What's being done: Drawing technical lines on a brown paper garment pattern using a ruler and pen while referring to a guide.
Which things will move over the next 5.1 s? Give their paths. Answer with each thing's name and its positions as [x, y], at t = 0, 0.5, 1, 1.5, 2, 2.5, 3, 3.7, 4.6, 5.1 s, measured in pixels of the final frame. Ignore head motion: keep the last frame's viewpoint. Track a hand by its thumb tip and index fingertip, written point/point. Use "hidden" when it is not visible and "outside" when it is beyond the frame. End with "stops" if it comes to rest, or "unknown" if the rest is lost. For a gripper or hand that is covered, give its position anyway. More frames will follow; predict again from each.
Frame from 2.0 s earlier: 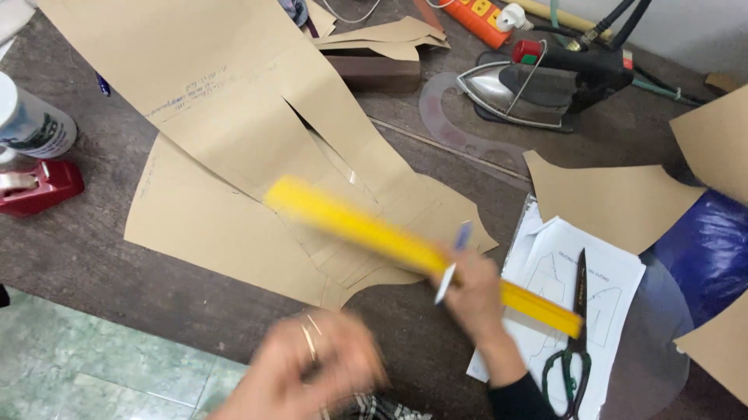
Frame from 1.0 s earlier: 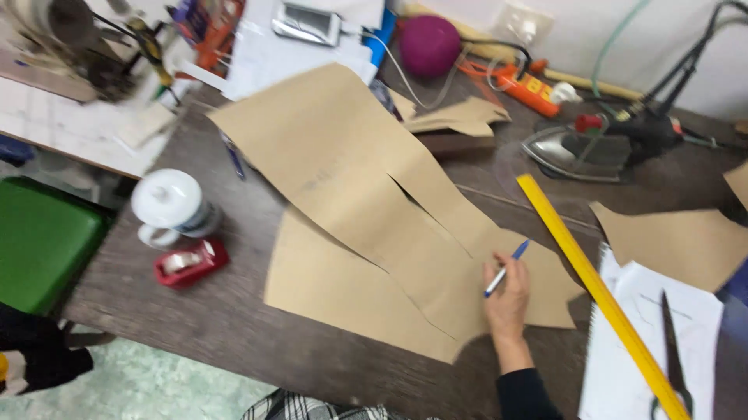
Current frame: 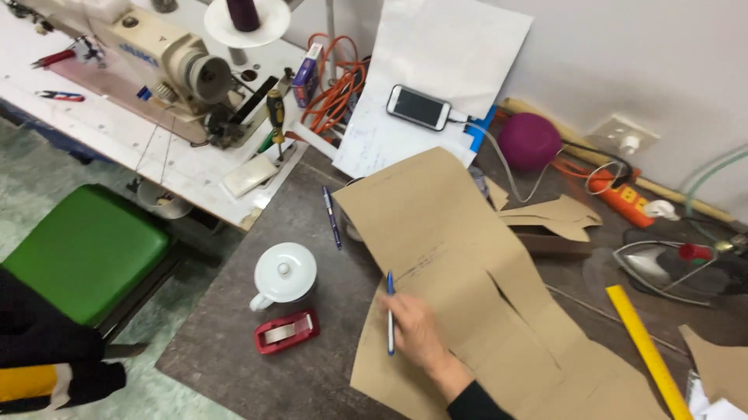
blue and white pen: [390, 313] [535, 324] hidden hidden hidden hidden [533, 323] stops
white certificate sheet: [450, 49] [450, 49] [450, 49] [439, 52] [417, 67] [411, 121] [417, 129] stops
left hand: outside/[450, 409] [287, 259]/[303, 252] [298, 185]/[308, 183] [321, 134]/[329, 135] [339, 108]/[336, 79] [363, 145]/[369, 130] [359, 169]/[366, 148] stops
right hand: [391, 312]/[381, 300] [534, 342]/[532, 314] [502, 194]/[504, 184] [464, 33]/[469, 3] [445, 51]/[443, 57] [394, 88]/[399, 87] [381, 80]/[391, 56] [387, 84]/[403, 59] [379, 86]/[394, 61] [394, 98]/[408, 79]

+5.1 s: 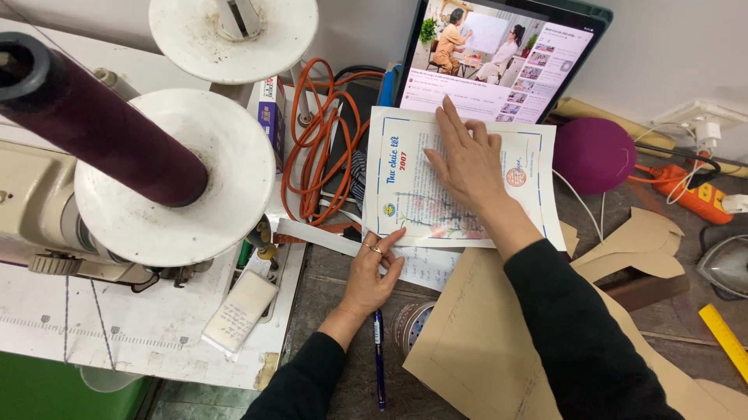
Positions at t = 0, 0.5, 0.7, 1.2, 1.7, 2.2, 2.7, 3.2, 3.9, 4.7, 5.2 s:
large brown paper pattern with dart slit: [491, 356] [491, 356] [491, 356] [491, 356] [491, 356] [491, 356] [491, 356] [491, 356] [491, 356] outside outside
white certificate sheet: [459, 178] [459, 178] [457, 178] [456, 178] [454, 160] [475, 83] [470, 76] stops
left hand: [400, 258]/[403, 229] [398, 258]/[402, 231] [398, 258]/[402, 231] [399, 258]/[403, 230] [416, 217]/[418, 187] [431, 250]/[433, 215] [387, 302]/[396, 294] [381, 303]/[381, 283] outside unknown
right hand: [428, 149]/[439, 113] [437, 146]/[449, 109] [432, 157]/[442, 121] [473, 147]/[495, 113] [465, 273]/[460, 199] [559, 75]/[572, 82] [557, 46]/[561, 8] [592, 280]/[596, 267] outside outside outside

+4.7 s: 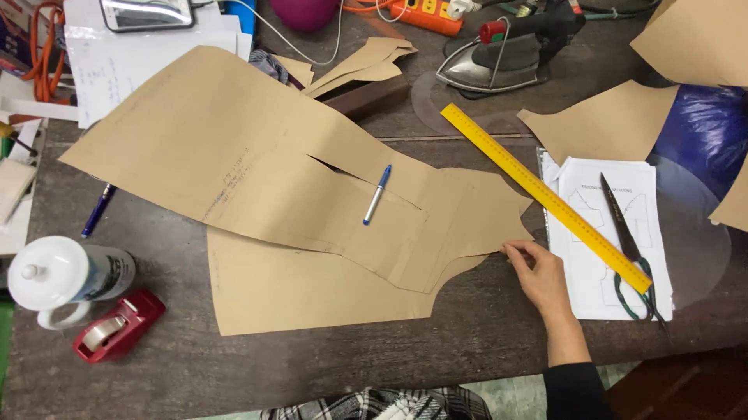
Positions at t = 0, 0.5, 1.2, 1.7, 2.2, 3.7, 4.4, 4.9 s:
large brown paper pattern with dart slit: [286, 175] [296, 177] [300, 173] [307, 171] [297, 168] [263, 200] [267, 195] [272, 191]
small brown paper sleeve pattern: [605, 124] [605, 124] [605, 124] [605, 124] [605, 124] [589, 134] [664, 77] [558, 223]
right hand: [507, 246]/[502, 245] [487, 207]/[483, 206] [537, 210]/[532, 207] [515, 218]/[517, 209] [509, 224]/[512, 209] [626, 148]/[649, 149] outside/[739, 122] [599, 250]/[596, 259]

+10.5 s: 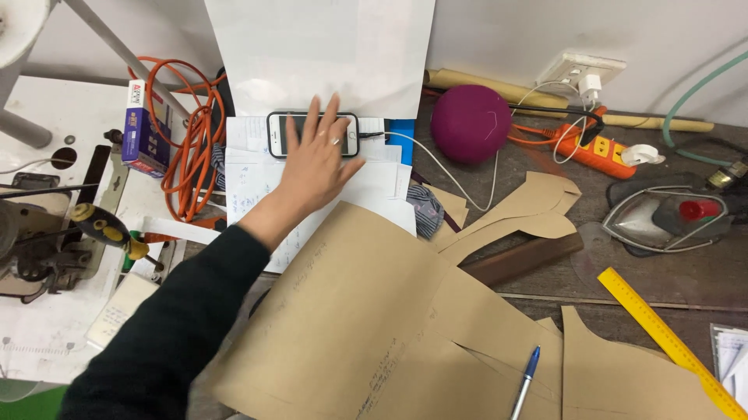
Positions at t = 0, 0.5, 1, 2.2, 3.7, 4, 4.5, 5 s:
blue and white pen: [526, 381] [526, 381] [526, 381] [520, 375] [598, 322] stops
large brown paper pattern with dart slit: [421, 344] [421, 344] [421, 344] [421, 344] [398, 329] [414, 330] [423, 388] [424, 406]
small brown paper sleeve pattern: [619, 379] [620, 377] [620, 376] [600, 383] outside outside outside outside
left hand: [364, 161]/[346, 122] outside/[216, 338] outside/[224, 419] [506, 404]/[503, 379] outside outside/[413, 413] outside outside

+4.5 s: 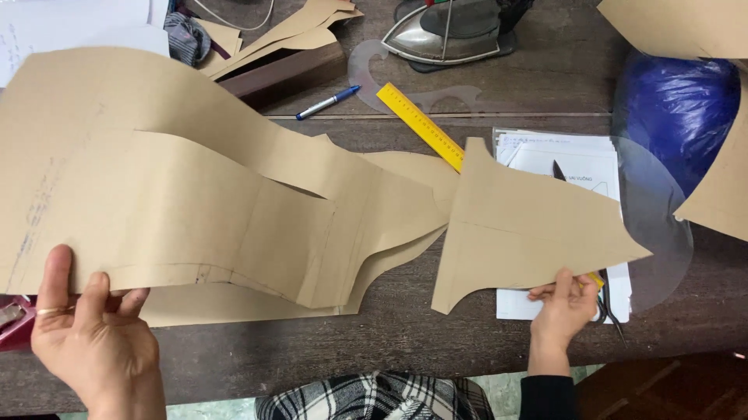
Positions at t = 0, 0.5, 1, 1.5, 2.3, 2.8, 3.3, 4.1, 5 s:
large brown paper pattern with dart slit: [164, 181] [162, 195] [174, 129] [214, 224] [226, 251] stops
small brown paper sleeve pattern: [526, 228] [527, 232] [433, 286] [437, 215] [438, 223] [441, 222] [438, 221] [438, 221] [450, 234]
left hand: [105, 273]/[61, 254] [113, 278]/[70, 262] [150, 226]/[93, 207] [177, 337]/[121, 322] [178, 352]/[152, 333] [182, 350]/[158, 328] [177, 347]/[153, 325] [174, 348]/[150, 329] [172, 352]/[149, 328]
right hand: [565, 269]/[569, 275] [566, 267]/[574, 269] [488, 264]/[488, 263] [453, 231]/[456, 242] [454, 233]/[455, 247] [453, 233]/[456, 248] [453, 232]/[457, 248] [454, 232]/[455, 248] [478, 253]/[478, 268]

